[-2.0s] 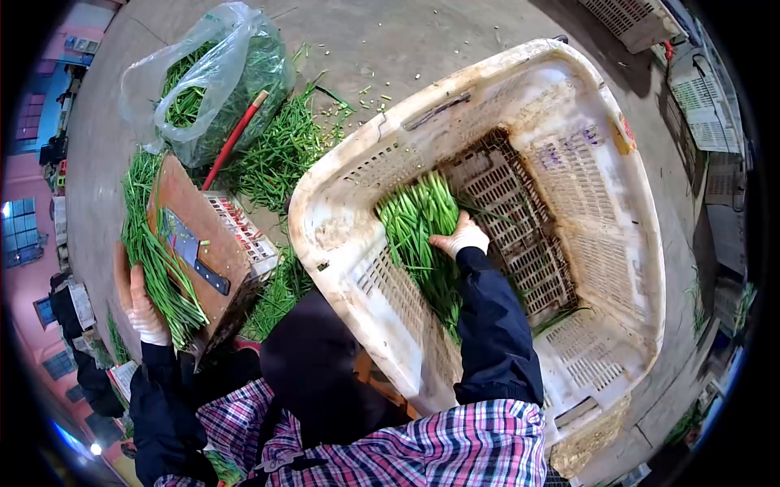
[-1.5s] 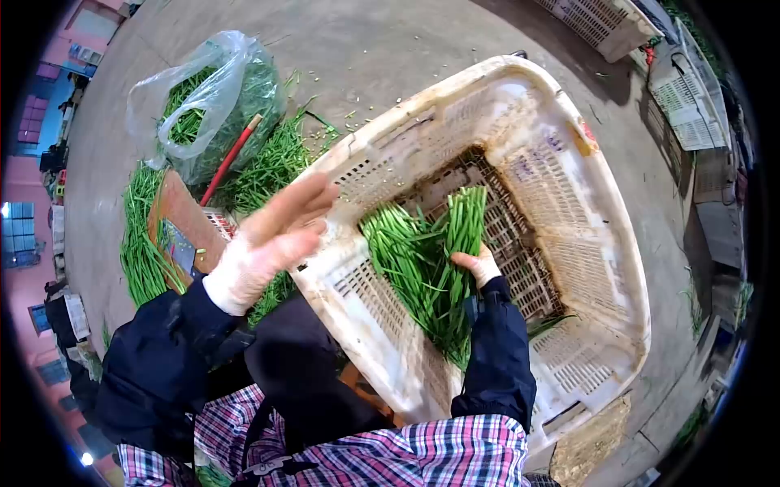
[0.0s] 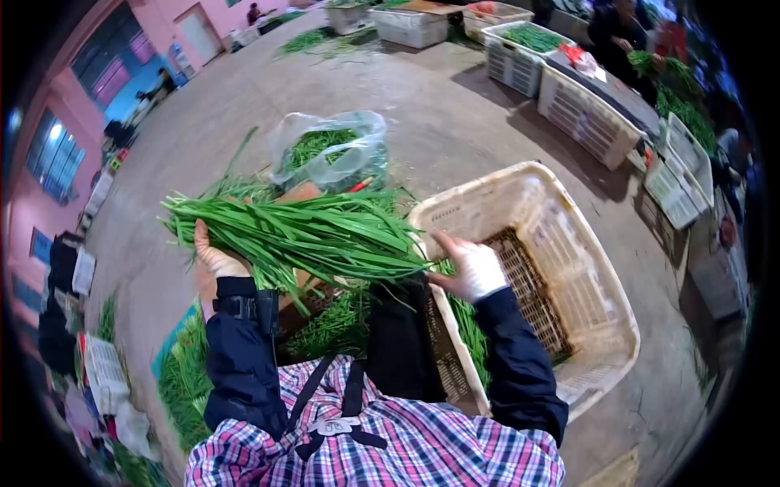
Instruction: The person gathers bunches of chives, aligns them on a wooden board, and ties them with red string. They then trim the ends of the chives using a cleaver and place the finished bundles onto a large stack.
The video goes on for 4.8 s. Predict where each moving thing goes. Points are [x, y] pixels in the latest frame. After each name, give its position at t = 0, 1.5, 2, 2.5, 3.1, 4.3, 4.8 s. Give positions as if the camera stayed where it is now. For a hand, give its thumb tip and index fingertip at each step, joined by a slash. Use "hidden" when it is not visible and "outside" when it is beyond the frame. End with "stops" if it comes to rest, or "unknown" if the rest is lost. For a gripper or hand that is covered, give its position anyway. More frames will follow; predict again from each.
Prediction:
bunch of green chives: [299, 234] [220, 260] [297, 235] [286, 145] [298, 162] [220, 288] [229, 287]
left hand: [198, 219]/[216, 203] [177, 278]/[185, 259] [271, 313]/[276, 293] [265, 176]/[250, 151] [299, 183]/[299, 180] [224, 289]/[234, 283] [237, 296]/[237, 281]
right hand: [435, 276]/[439, 234] [258, 251]/[243, 260] [332, 176]/[317, 179] [276, 143]/[276, 139] [296, 183]/[297, 176] [221, 241]/[221, 243] [206, 257]/[214, 260]

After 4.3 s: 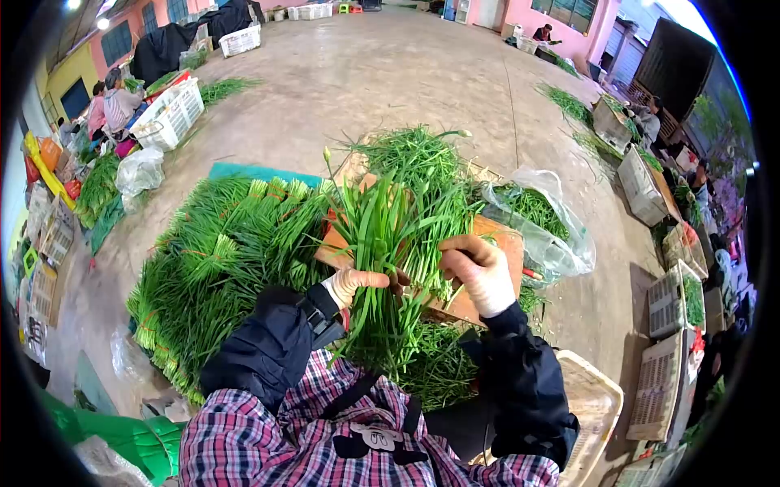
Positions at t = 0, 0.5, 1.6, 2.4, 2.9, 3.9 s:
bunch of green chives: [380, 268] [371, 248] [345, 231] [367, 240] [384, 269] [379, 266]
left hand: [387, 282]/[398, 279] [373, 271]/[386, 254] [357, 242]/[363, 238] [373, 265]/[379, 254] [376, 284]/[382, 277] [379, 283]/[385, 275]
right hand: [450, 254]/[443, 250] [393, 215]/[398, 227] outside [370, 161]/[371, 179] outside [391, 115]/[383, 128]

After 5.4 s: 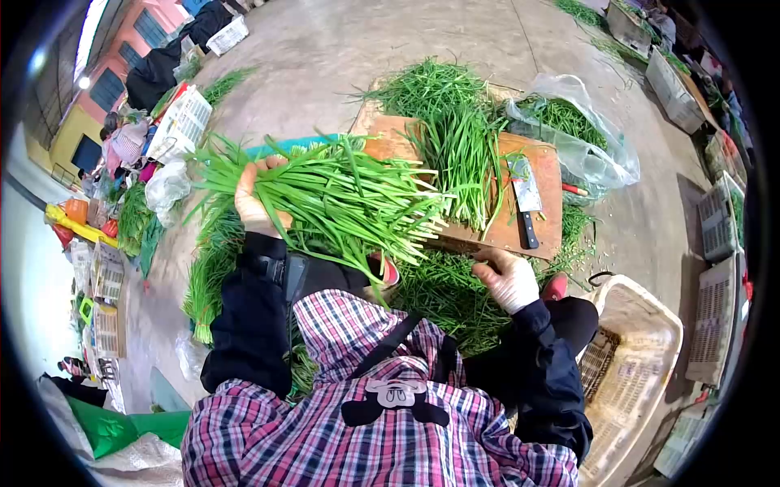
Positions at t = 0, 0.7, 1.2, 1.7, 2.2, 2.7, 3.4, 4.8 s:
bunch of green chives: [329, 197] [334, 193] [322, 187] [319, 197] [325, 203] [337, 218] [309, 138] [356, 134]
left hand: [248, 166]/[261, 168] [242, 142]/[253, 148] [257, 126]/[269, 147] [221, 115]/[235, 126] [253, 84]/[277, 105] [248, 114]/[258, 122] [211, 124]/[231, 108] [233, 114]/[253, 100]
right hand: [477, 269]/[481, 256] [461, 300]/[460, 311] [419, 242]/[437, 199] [481, 311]/[486, 278] [404, 309]/[364, 244] [424, 305]/[411, 302] [464, 314]/[475, 251] [416, 209]/[386, 188]

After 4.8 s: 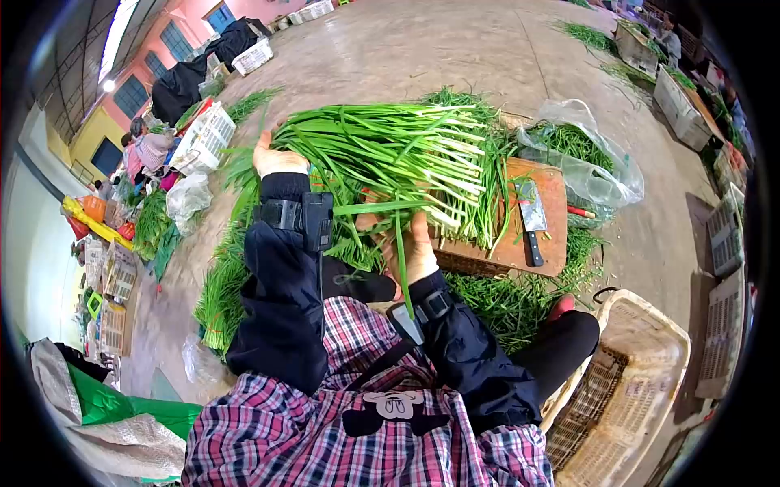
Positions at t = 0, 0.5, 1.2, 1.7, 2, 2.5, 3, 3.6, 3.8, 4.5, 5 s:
bunch of green chives: [372, 152] [386, 178] [352, 151] [362, 152] [369, 153] [354, 161] [352, 171] [359, 181] [358, 180] [371, 186] [379, 189]
left hand: [264, 127]/[282, 116] [290, 126]/[304, 122] [258, 122]/[288, 120] [258, 116]/[270, 115] [260, 115]/[273, 113] [257, 129]/[277, 119] [256, 146]/[272, 135] [263, 157]/[279, 145] [265, 157]/[280, 147] [287, 145]/[306, 144] [299, 147]/[316, 152]
right hand: [422, 216]/[396, 200] [441, 272]/[444, 292] [453, 283]/[463, 254] [398, 225]/[397, 207] [416, 215]/[415, 203] [449, 252]/[447, 234] [461, 277]/[458, 269] [428, 235]/[430, 221] [465, 265]/[460, 255] [469, 264]/[463, 255] [486, 226]/[468, 224]

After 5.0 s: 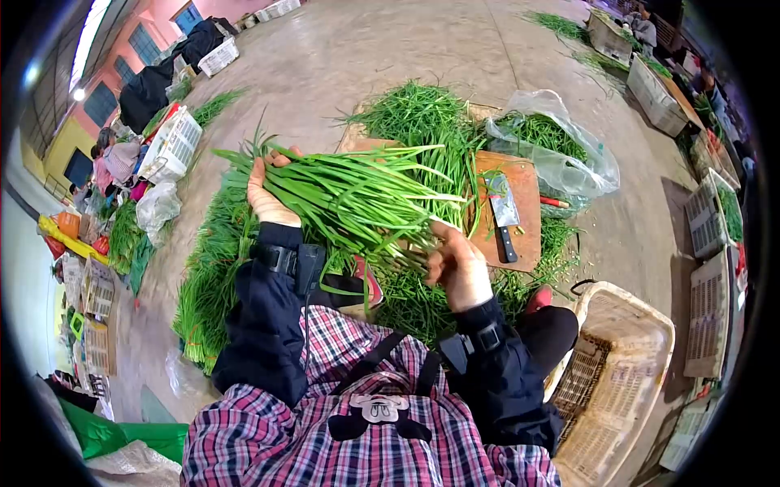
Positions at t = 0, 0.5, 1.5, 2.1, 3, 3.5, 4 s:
bunch of green chives: [341, 197] [330, 196] [342, 207] [330, 190] [326, 205] [333, 210] [343, 193]
left hand: [257, 158]/[274, 163] [237, 153]/[248, 157] [245, 135]/[262, 145] [253, 134]/[265, 139] [235, 152]/[249, 158] [243, 142]/[266, 140] [268, 110]/[286, 118]
right hand: [455, 233]/[435, 230] [454, 329]/[459, 321] [420, 250]/[416, 231] [450, 291]/[459, 247] [464, 280]/[466, 257] [447, 240]/[444, 238] [445, 238]/[438, 236]

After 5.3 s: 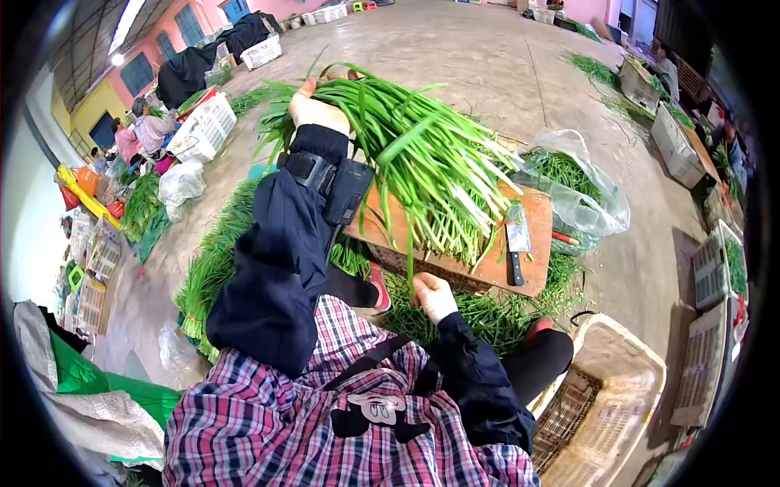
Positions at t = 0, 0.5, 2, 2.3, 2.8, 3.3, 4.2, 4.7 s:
bunch of green chives: [408, 144] [400, 147] [352, 154] [378, 162] [363, 167] [355, 174] [467, 162] [501, 252]
left hand: [310, 78]/[328, 77] [292, 96]/[312, 87] [273, 101]/[286, 106] [285, 107]/[300, 106] [268, 120]/[280, 118] [270, 124]/[282, 126] [494, 131]/[477, 129] [528, 157]/[521, 120]
right hand: [412, 283]/[407, 285] [425, 240]/[419, 219] [437, 271]/[426, 268] [424, 228]/[405, 231] [440, 299]/[455, 271] [433, 251]/[428, 242] [417, 198]/[478, 167] [544, 238]/[535, 203]

